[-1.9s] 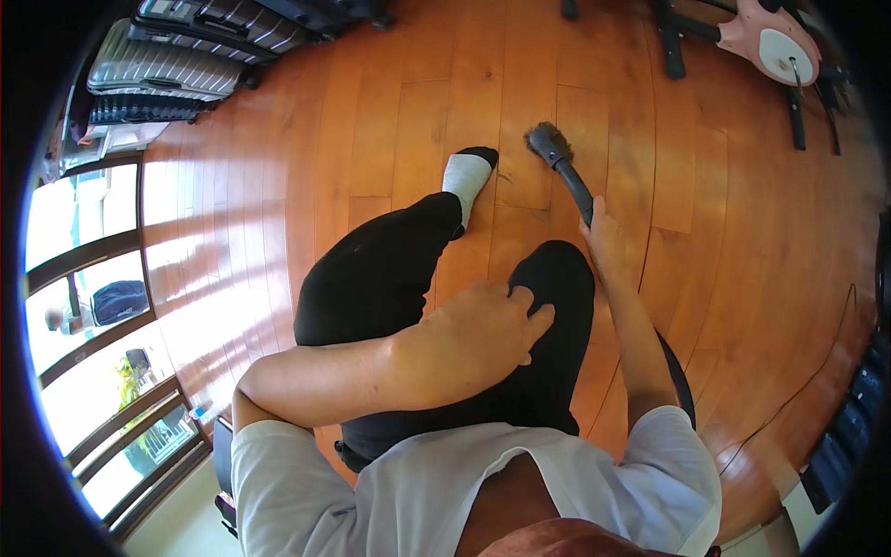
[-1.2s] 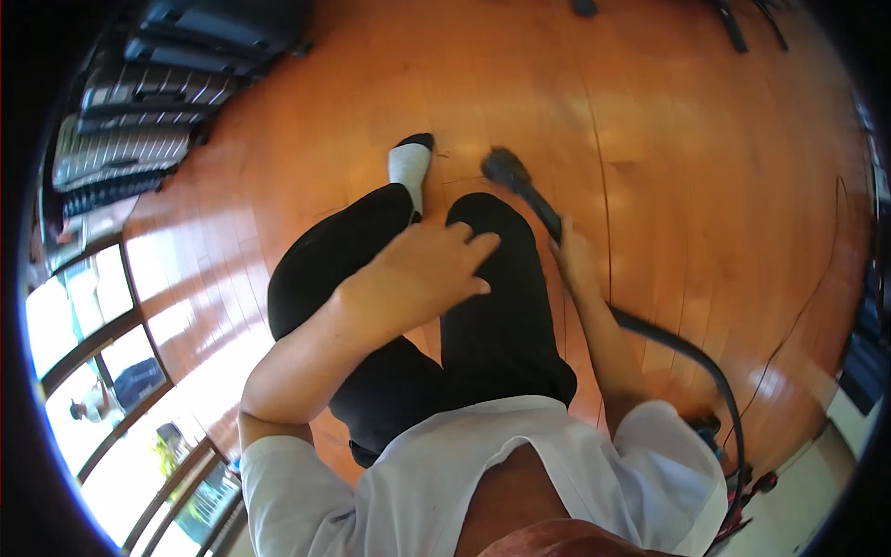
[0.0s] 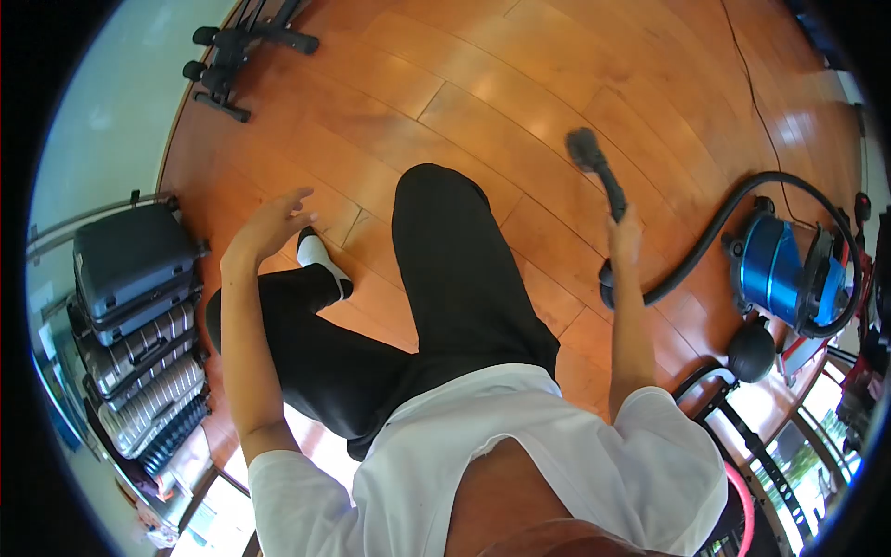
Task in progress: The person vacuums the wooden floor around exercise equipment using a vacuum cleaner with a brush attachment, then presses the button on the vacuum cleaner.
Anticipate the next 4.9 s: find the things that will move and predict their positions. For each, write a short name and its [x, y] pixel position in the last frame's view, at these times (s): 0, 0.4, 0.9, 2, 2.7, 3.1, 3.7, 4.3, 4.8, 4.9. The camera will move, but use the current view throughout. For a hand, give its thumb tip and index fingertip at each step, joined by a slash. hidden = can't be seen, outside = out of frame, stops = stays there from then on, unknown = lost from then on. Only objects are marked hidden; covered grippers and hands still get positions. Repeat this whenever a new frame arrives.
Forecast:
black vacuum hose with brush attachment: [610, 185] [560, 115] [688, 265] [654, 275] [661, 252] [695, 221] [646, 117] [597, 46] [575, 46] [553, 27]
left hand: [313, 217]/[308, 192] [334, 191]/[332, 170] [368, 164]/[369, 138] [603, 186]/[610, 155] [615, 185]/[623, 156] [620, 182]/[625, 158] [606, 111]/[610, 107] [581, 45]/[593, 40] [551, 40]/[561, 41] [530, 22]/[541, 22]
right hand: [607, 215]/[622, 210] [560, 139]/[575, 127] [676, 281]/[684, 286] [638, 294]/[648, 298] [643, 268]/[656, 273] [680, 225]/[687, 231] [645, 138]/[648, 133] [593, 54]/[597, 50] [578, 65]/[589, 61] [561, 47]/[568, 41]

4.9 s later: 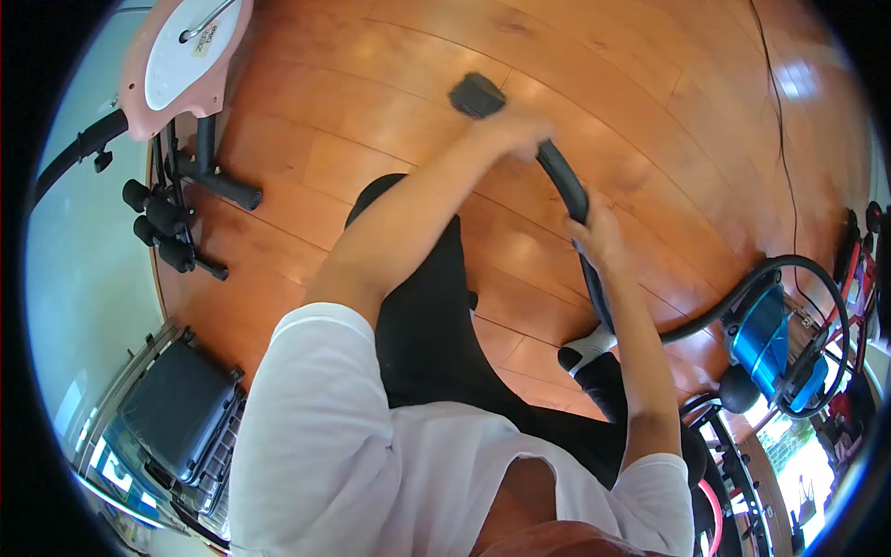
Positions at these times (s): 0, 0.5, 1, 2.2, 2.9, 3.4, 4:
black vacuum hose with brush attachment: [557, 167] [570, 136] [533, 96] [704, 299] [700, 340] [685, 344] [697, 307]
left hand: [523, 153]/[540, 148] [546, 112]/[560, 108] [513, 70]/[523, 65] [707, 289]/[711, 291] [702, 332]/[705, 333] [690, 341]/[691, 342] [704, 295]/[710, 298]
right hand: [568, 218]/[578, 196] [569, 191]/[585, 166] [542, 155]/[557, 130] [691, 347]/[701, 340] [678, 364]/[685, 361] [670, 374]/[669, 373] [682, 329]/[694, 319]

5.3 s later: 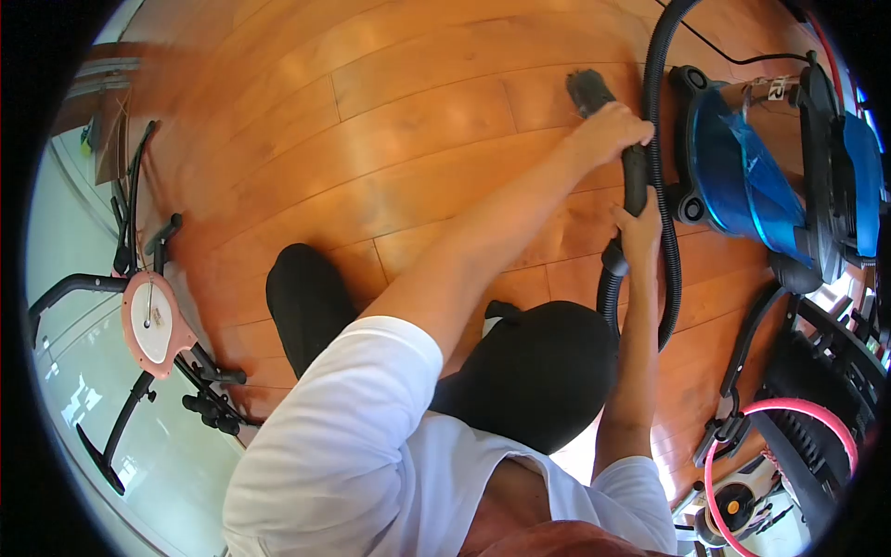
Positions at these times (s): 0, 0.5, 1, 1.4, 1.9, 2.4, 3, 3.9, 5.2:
black vacuum hose with brush attachment: [633, 164] [549, 218] [547, 231] [556, 162] [403, 142] [255, 176] [430, 120] [402, 90] [222, 194]
left hand: [635, 141]/[641, 142] [546, 192]/[556, 192] [546, 204]/[550, 206] [551, 148]/[558, 142] [385, 137]/[382, 131] [243, 173]/[241, 169] [422, 113]/[423, 104] [387, 101]/[400, 81] [219, 198]/[214, 187]
right hand: [614, 206]/[628, 190] [545, 264]/[565, 243] [546, 274]/[562, 251] [551, 218]/[561, 194] [432, 181]/[429, 153] [274, 190]/[274, 175] [451, 167]/[449, 136] [420, 118]/[422, 98] [228, 203]/[230, 184]

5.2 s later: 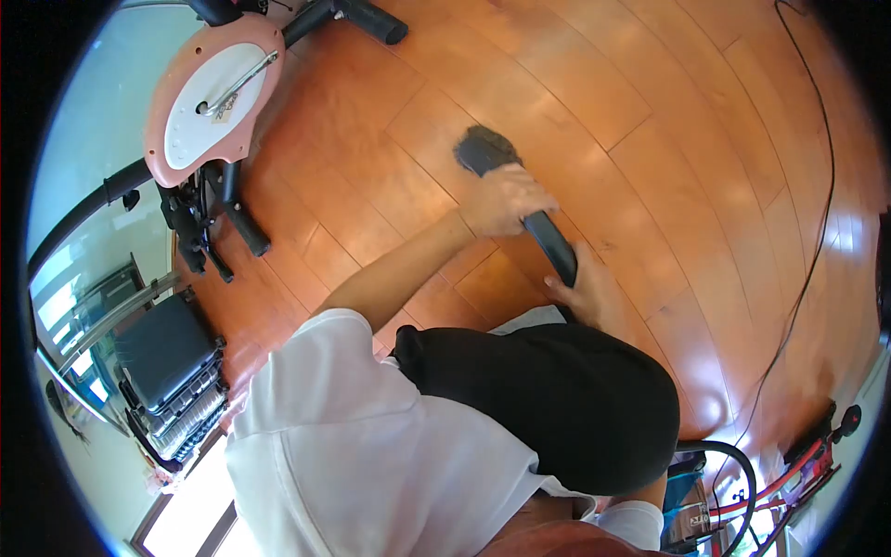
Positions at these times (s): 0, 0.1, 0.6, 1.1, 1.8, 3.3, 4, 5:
black vacuum hose with brush attachment: [547, 237] [547, 243] [492, 139] [395, 95] [386, 65] [615, 254] [618, 254] [705, 336]
left hand: [534, 221]/[550, 210] [534, 229]/[551, 221] [475, 125]/[482, 108] [383, 70]/[384, 59] [354, 39]/[359, 33] [615, 222]/[624, 219] [628, 222]/[632, 219] [716, 315]/[722, 316]
right hand: [547, 279]/[568, 254] [548, 283]/[568, 264] [507, 198]/[520, 169] [459, 178]/[463, 123] [455, 165]/[461, 110] [591, 293]/[634, 259] [599, 290]/[619, 276] [677, 353]/[693, 349]

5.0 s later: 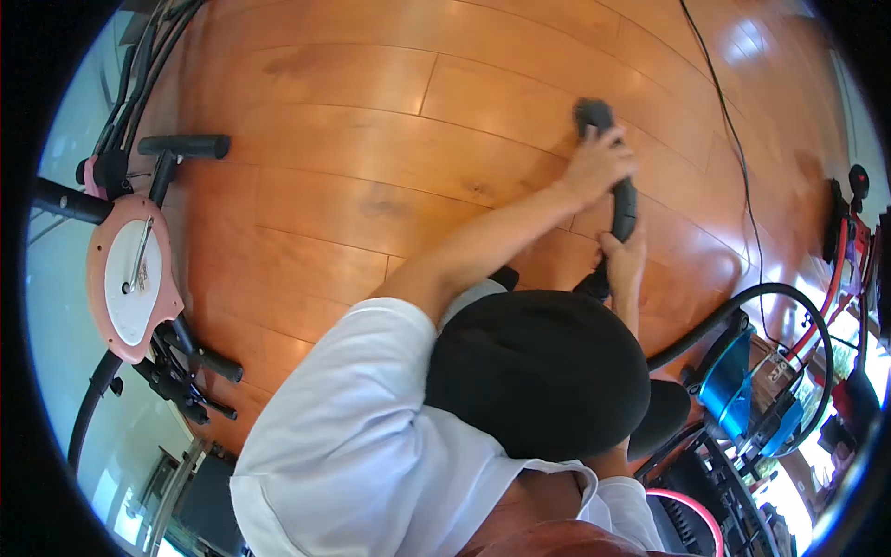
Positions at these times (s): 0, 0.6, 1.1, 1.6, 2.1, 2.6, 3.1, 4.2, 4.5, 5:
black vacuum hose with brush attachment: [624, 199] [626, 234] [471, 211] [582, 293] [642, 194] [714, 220] [741, 227] [600, 63] [525, 11] [689, 74]
left hand: [621, 172]/[628, 168] [629, 209]/[631, 204] [460, 188]/[465, 181] [586, 279]/[596, 278] [640, 165]/[657, 153] [590, 167]/[589, 126] [590, 167]/[602, 136] [579, 162]/[586, 133] [573, 160]/[581, 134] [475, 106]/[453, 69]
right hand: [603, 234]/[619, 219] [604, 266]/[618, 260] [486, 252]/[496, 219] [561, 329]/[574, 329] [625, 228]/[638, 218] [694, 242]/[700, 242] [720, 236]/[723, 242] [588, 99]/[599, 88] [531, 47]/[537, 33] [675, 97]/[684, 98]

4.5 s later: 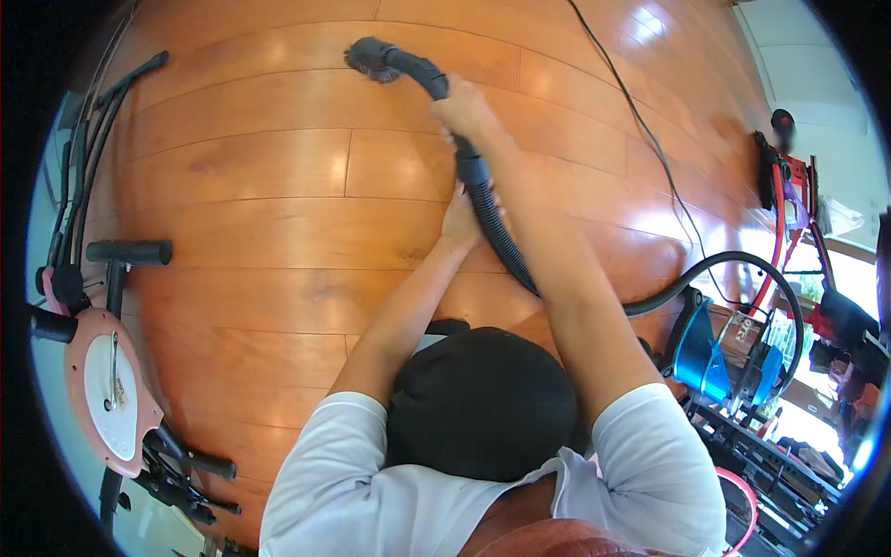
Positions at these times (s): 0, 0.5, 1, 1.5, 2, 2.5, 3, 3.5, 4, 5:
black vacuum hose with brush attachment: [427, 75] [593, 93] [488, 15] [575, 36] [299, 48] [327, 85] [328, 187] [343, 338] [291, 328] [284, 316]
left hand: [496, 206]/[498, 179] [395, 177]/[368, 145] unknown
right hand: [438, 111]/[441, 95] [582, 120]/[591, 117] [472, 38]/[482, 33] [560, 62]/[567, 64] [305, 62]/[314, 45] [348, 110]/[348, 95] [363, 233]/[357, 198] [374, 355]/[355, 327] [324, 343]/[318, 319] [323, 325]/[317, 301]

